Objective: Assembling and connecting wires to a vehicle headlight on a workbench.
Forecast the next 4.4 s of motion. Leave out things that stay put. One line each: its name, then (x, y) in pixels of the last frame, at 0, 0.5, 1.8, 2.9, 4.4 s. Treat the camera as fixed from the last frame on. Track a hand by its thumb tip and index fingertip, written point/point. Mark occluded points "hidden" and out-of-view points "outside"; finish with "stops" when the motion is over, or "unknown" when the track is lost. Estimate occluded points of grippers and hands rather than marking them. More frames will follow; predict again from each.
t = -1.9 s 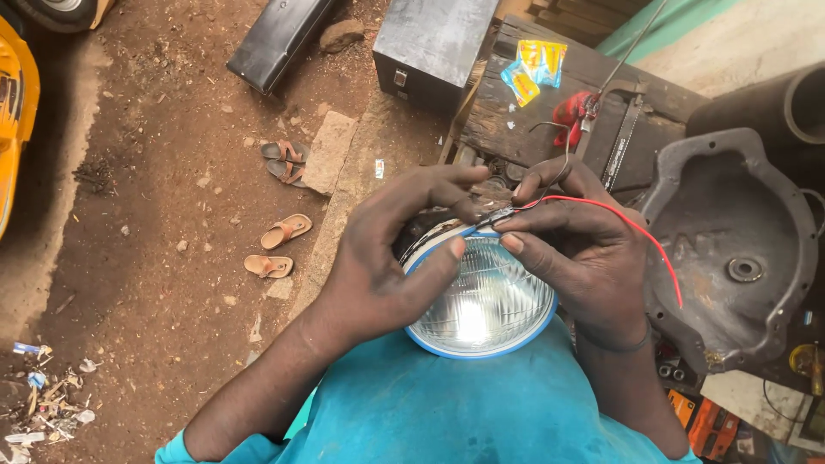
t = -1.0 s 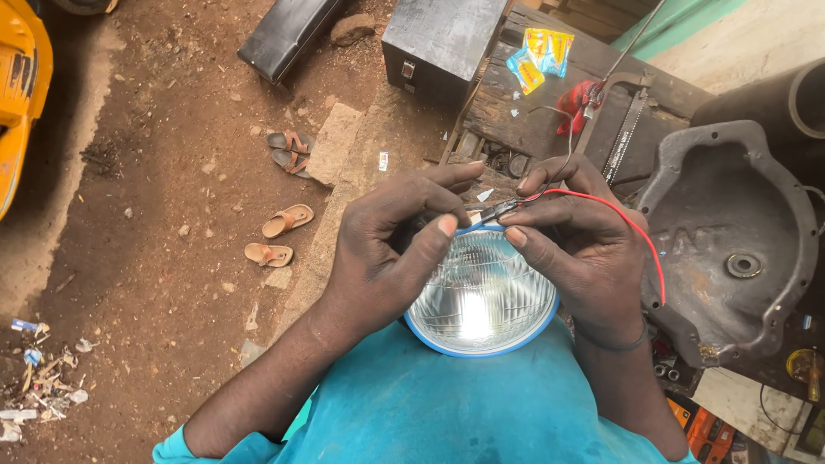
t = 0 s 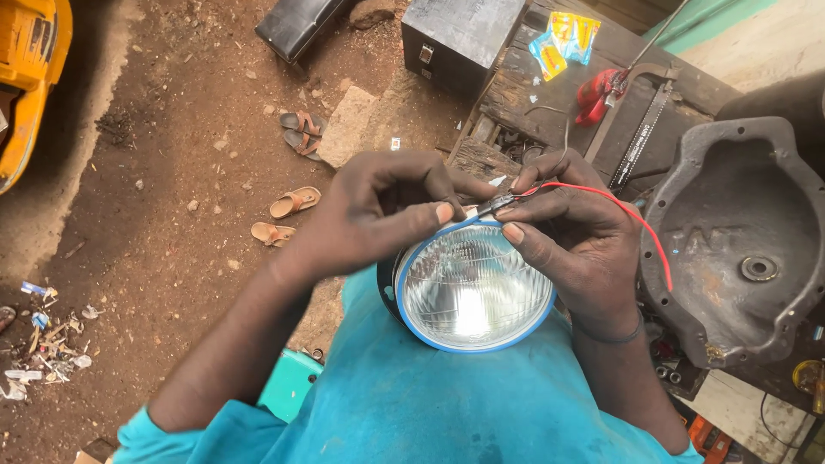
round headlight with blue ring and wires: (474, 282) (473, 282) (471, 282) (420, 281) (444, 274)
small white glue tube: (498, 180) (498, 180) (498, 180) (498, 180) (515, 266)
left hand: (450, 215)/(448, 216) (447, 212)/(503, 190) (448, 219)/(503, 196) (358, 230)/(415, 201) (423, 199)/(444, 217)
right hand: (502, 238)/(507, 216) (496, 236)/(501, 215) (490, 232)/(494, 213) (585, 201)/(564, 195) (528, 261)/(551, 247)

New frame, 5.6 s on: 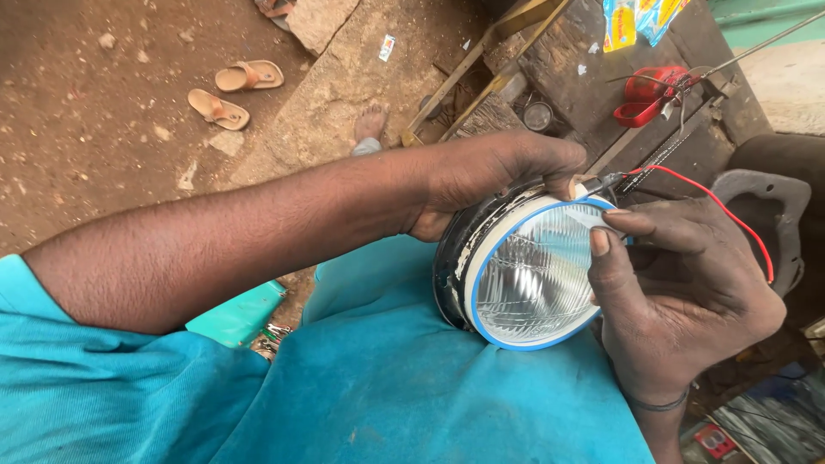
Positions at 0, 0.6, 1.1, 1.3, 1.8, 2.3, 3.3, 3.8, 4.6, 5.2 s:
round headlight with blue ring and wires: (541, 272) (539, 275) (538, 276) (536, 276) (539, 276) (538, 277) (546, 275) (557, 260) (566, 325) (568, 344)
small white glue tube: (603, 226) (590, 221) (587, 222) (586, 222) (590, 222) (585, 218) (644, 225) (751, 346) (742, 372) (738, 373)
left hand: (578, 177)/(570, 214) (577, 171)/(564, 215) (577, 163)/(563, 217) (579, 163)/(559, 215) (576, 173)/(568, 209) (575, 181)/(568, 207) (569, 175)/(567, 217) (555, 149)/(562, 196) (590, 197)/(578, 247) (615, 223)/(592, 274)
right hand: (594, 222)/(617, 220) (589, 225)/(613, 217) (587, 224)/(609, 219) (588, 225)/(614, 215) (589, 227)/(609, 225) (592, 219)/(613, 214) (649, 234)/(663, 236) (757, 347)/(751, 350) (750, 370)/(750, 363) (723, 372)/(743, 365)

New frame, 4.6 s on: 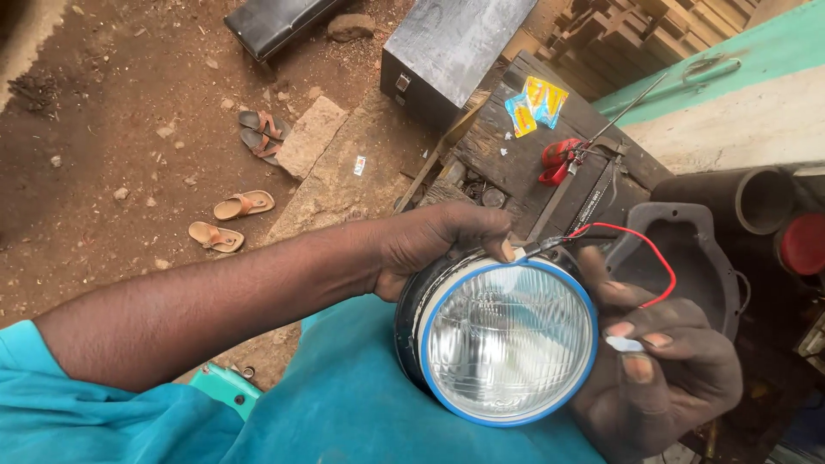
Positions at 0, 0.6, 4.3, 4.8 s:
round headlight with blue ring and wires: (507, 340) (521, 363) (800, 386) (716, 367)
small white glue tube: (624, 344) (656, 360) hidden hidden
left hand: (507, 233)/(508, 275) (527, 249)/(522, 295) (675, 364)/(687, 366) (610, 319)/(676, 301)
right hand: (645, 349)/(646, 343) (658, 368)/(671, 358) unknown

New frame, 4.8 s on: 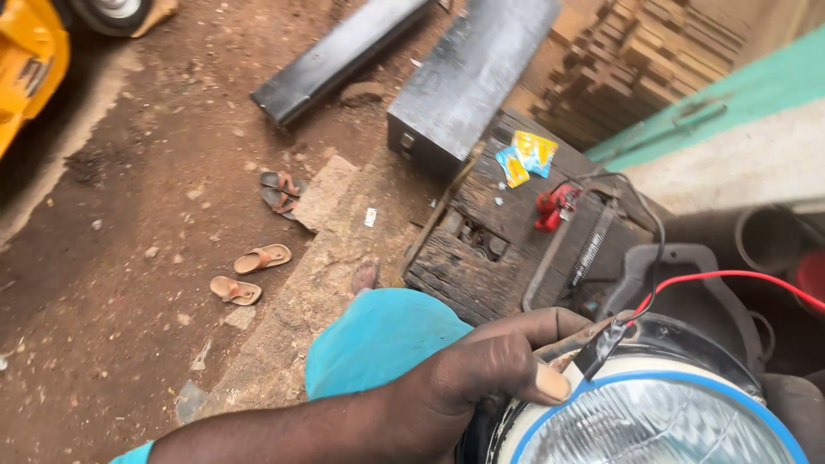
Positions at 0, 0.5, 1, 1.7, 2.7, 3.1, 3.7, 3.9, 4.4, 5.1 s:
round headlight with blue ring and wires: (651, 428) (569, 392) (559, 383) (568, 386) (563, 401) (599, 407) (545, 340) (545, 345) (538, 361) (539, 382)
small white glue tube: hidden (794, 349) (778, 319) (783, 322) (779, 338) hidden hidden hidden (712, 248) (729, 282)
left hand: (540, 380)/(622, 356) (469, 316)/(538, 292) (462, 316)/(529, 282) (469, 326)/(530, 279) (458, 345)/(526, 298) (486, 360)/(549, 307) (419, 325)/(469, 249) (429, 333)/(474, 259) (427, 340)/(482, 270) (429, 335)/(489, 280)

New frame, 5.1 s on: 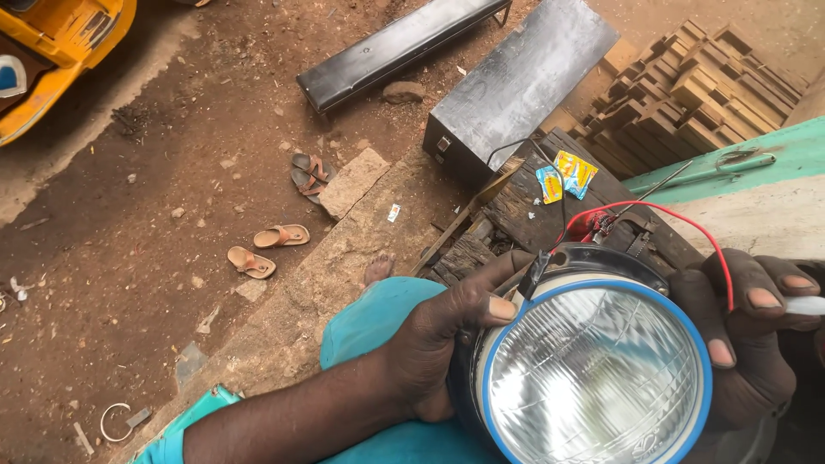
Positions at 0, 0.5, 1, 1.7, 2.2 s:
round headlight with blue ring and wires: (596, 374) (604, 382) (606, 385) (588, 393) (596, 394)
small white glue tube: (804, 305) hidden hidden (798, 352) (805, 363)
left hand: (504, 304)/(556, 271) (509, 313)/(564, 277) (505, 310)/(557, 276) (496, 319)/(556, 292) (505, 320)/(563, 290)

